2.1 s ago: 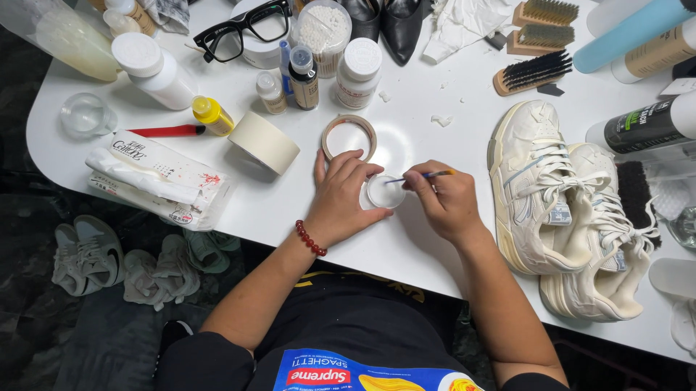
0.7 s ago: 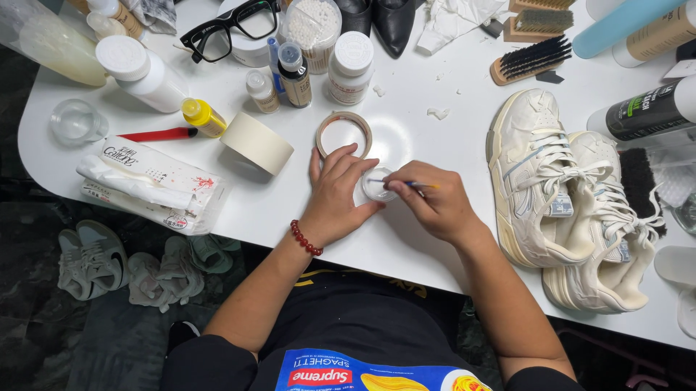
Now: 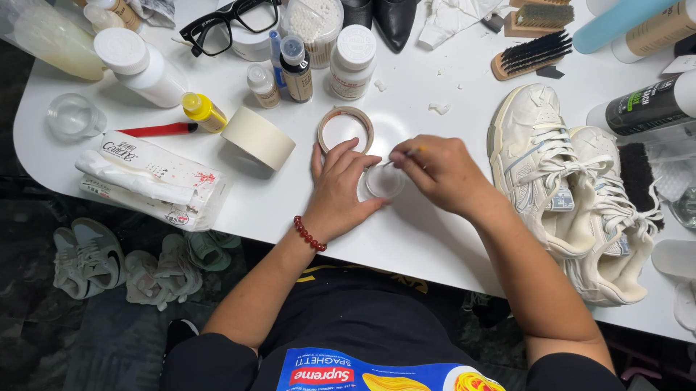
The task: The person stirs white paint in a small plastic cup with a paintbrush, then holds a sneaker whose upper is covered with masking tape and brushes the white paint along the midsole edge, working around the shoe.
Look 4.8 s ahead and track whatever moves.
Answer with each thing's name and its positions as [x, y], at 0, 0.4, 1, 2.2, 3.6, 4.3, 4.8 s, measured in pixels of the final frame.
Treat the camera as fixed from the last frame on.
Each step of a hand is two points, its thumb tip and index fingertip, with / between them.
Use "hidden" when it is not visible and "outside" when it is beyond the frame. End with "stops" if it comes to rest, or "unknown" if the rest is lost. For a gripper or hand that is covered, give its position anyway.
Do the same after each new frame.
blue paintbrush: [402, 157] [406, 155] [401, 173] [409, 150] [434, 165] [428, 165] [414, 157]
right hand: [394, 166]/[393, 166] [393, 168]/[393, 166] [394, 166]/[396, 168] [396, 152]/[404, 159] [417, 172]/[412, 172] [408, 174]/[406, 177] [400, 172]/[403, 176]

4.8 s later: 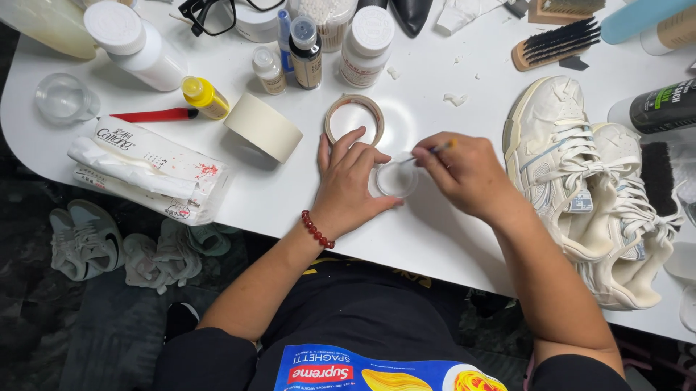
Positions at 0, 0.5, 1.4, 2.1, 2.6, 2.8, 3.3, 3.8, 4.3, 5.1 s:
small clear plastic paint cup: [396, 177] [396, 181] [395, 206] [386, 211] stops
blue paintbrush: [426, 153] [432, 162] [470, 237] [460, 262] [476, 253] [475, 222] [476, 210] [468, 228] [475, 240] [469, 235]
left hand: [401, 207]/[387, 164] [399, 207]/[386, 163] [408, 230]/[390, 180] [412, 229]/[376, 197] [414, 239]/[372, 192] [411, 248]/[376, 189] [403, 251]/[373, 187] [400, 252]/[369, 190] [404, 254]/[372, 190] [407, 253]/[374, 195]
right hand: [411, 169]/[414, 172] [419, 167]/[417, 169] [461, 221]/[458, 219] [446, 232]/[446, 229] [450, 227]/[452, 224] [447, 217]/[450, 216] [446, 207]/[449, 210] [446, 213]/[448, 216] [455, 222]/[457, 225] [444, 223]/[449, 226]

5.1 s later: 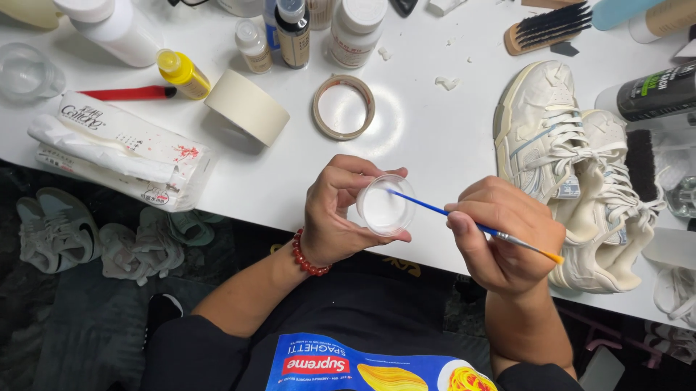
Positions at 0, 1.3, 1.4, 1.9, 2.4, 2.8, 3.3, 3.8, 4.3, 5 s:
small clear plastic paint cup: [385, 204] [387, 203] [387, 206] [390, 208] [399, 208] [392, 206] [397, 202] [400, 193] [393, 182] [392, 180]
blue paintbrush: [474, 225] [470, 245] [482, 240] [488, 238] [472, 240] [489, 230] [520, 240] [519, 218] [512, 195] [466, 202]
left hand: [407, 244]/[374, 183] [407, 243]/[372, 182] [407, 243]/[372, 183] [410, 249]/[377, 186] [415, 246]/[381, 186] [415, 243]/[383, 183] [414, 242]/[383, 183] [416, 230]/[388, 161] [412, 208]/[398, 153] [397, 220]/[395, 148]
right hand: [449, 212]/[453, 216] [449, 219]/[453, 224] [453, 222]/[457, 227] [459, 222]/[464, 229] [446, 215]/[456, 224] [454, 203]/[462, 216] [494, 209]/[486, 215] [519, 209]/[503, 213] [523, 190]/[505, 199] [474, 196]/[458, 207]

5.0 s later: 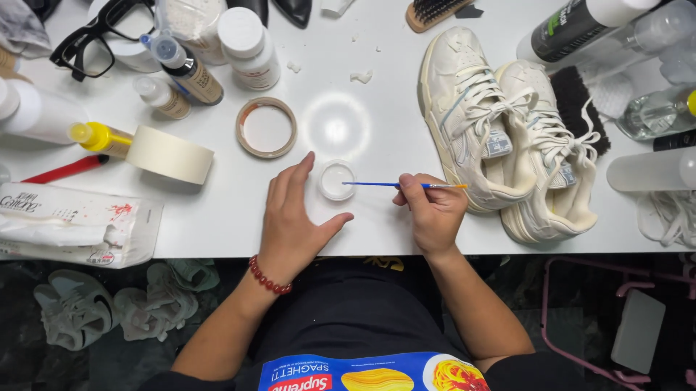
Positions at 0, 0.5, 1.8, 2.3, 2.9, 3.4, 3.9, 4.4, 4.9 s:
blue paintbrush: [405, 185] hidden [491, 204] [416, 191] [410, 208] [408, 254] [392, 261] [391, 249] [447, 166]
white sneaker with masking tape: [475, 119] [485, 129] [342, 49] [323, 162] [317, 165] [315, 167] [316, 175] [314, 185] [314, 189]
left hand: [346, 220]/[316, 155] [486, 157]/[503, 148] outside [214, 67]/[261, 110] [191, 79]/[246, 117] [184, 79]/[243, 115] [187, 85]/[242, 126] [198, 102]/[245, 143] [209, 114]/[254, 156]
right hand: [409, 177]/[400, 191] [421, 182]/[406, 192] [524, 204]/[478, 212] [441, 191]/[415, 193] [429, 219]/[418, 196] [410, 257]/[412, 235] [392, 249]/[390, 261] [397, 255]/[397, 255] [469, 162]/[440, 163]

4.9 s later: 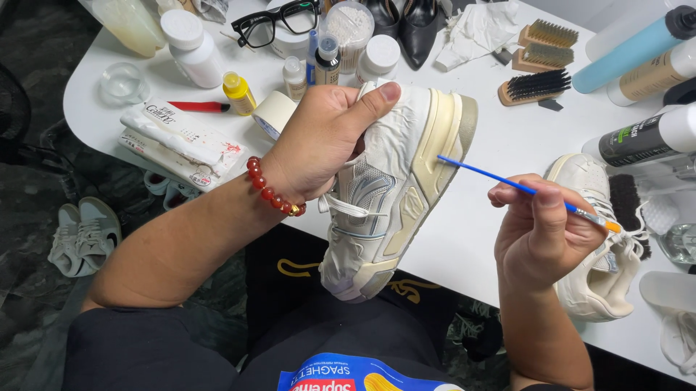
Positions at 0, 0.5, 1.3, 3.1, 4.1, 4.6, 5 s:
blue paintbrush: [529, 192] [654, 172] [504, 19] hidden [552, 100] [579, 52] [558, 62]
white sneaker with masking tape: [391, 189] [398, 172] [327, 180] [465, 158] [468, 180] stops
crumpled white tissue: [476, 36] [476, 36] [476, 36] hidden [518, 91] [489, 41] [485, 31]
left hand: [390, 89]/[396, 131] [420, 70]/[413, 113] [366, 105]/[341, 136] [555, 208]/[554, 183] [487, 145]/[500, 88] [476, 67]/[476, 50] [487, 48]/[485, 34]
right hand: [550, 192]/[522, 189] [683, 195]/[631, 189] [532, 17]/[507, 20] unknown

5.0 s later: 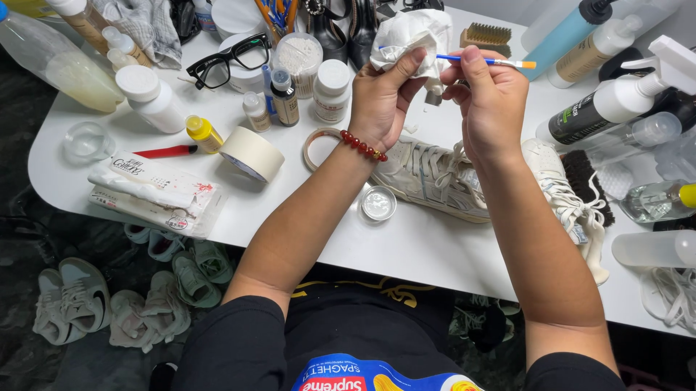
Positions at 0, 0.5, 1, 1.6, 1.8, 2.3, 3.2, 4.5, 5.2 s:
blue paintbrush: [478, 61] [511, 72] [524, 80] [589, 59] [584, 103] [565, 122] stops
crumpled white tissue: [411, 43] [380, 43] [453, 45] [429, 80] [442, 101] [437, 113] [431, 100] [437, 76] [438, 83]
left hand: [415, 58]/[413, 46] [382, 40]/[379, 36] [450, 43]/[449, 44] [430, 82]/[433, 80] [433, 106]/[435, 99] [425, 124]/[428, 114] [418, 109]/[426, 102] [425, 84]/[431, 61] [424, 23]/[425, 22]
right hand: [476, 49]/[456, 56] [530, 60]/[509, 74] [531, 63]/[514, 82] [589, 44]/[561, 66] [594, 87]/[568, 102] [579, 114]/[557, 126] [580, 112]/[558, 126] [577, 111]/[554, 123] [573, 112]/[554, 122]

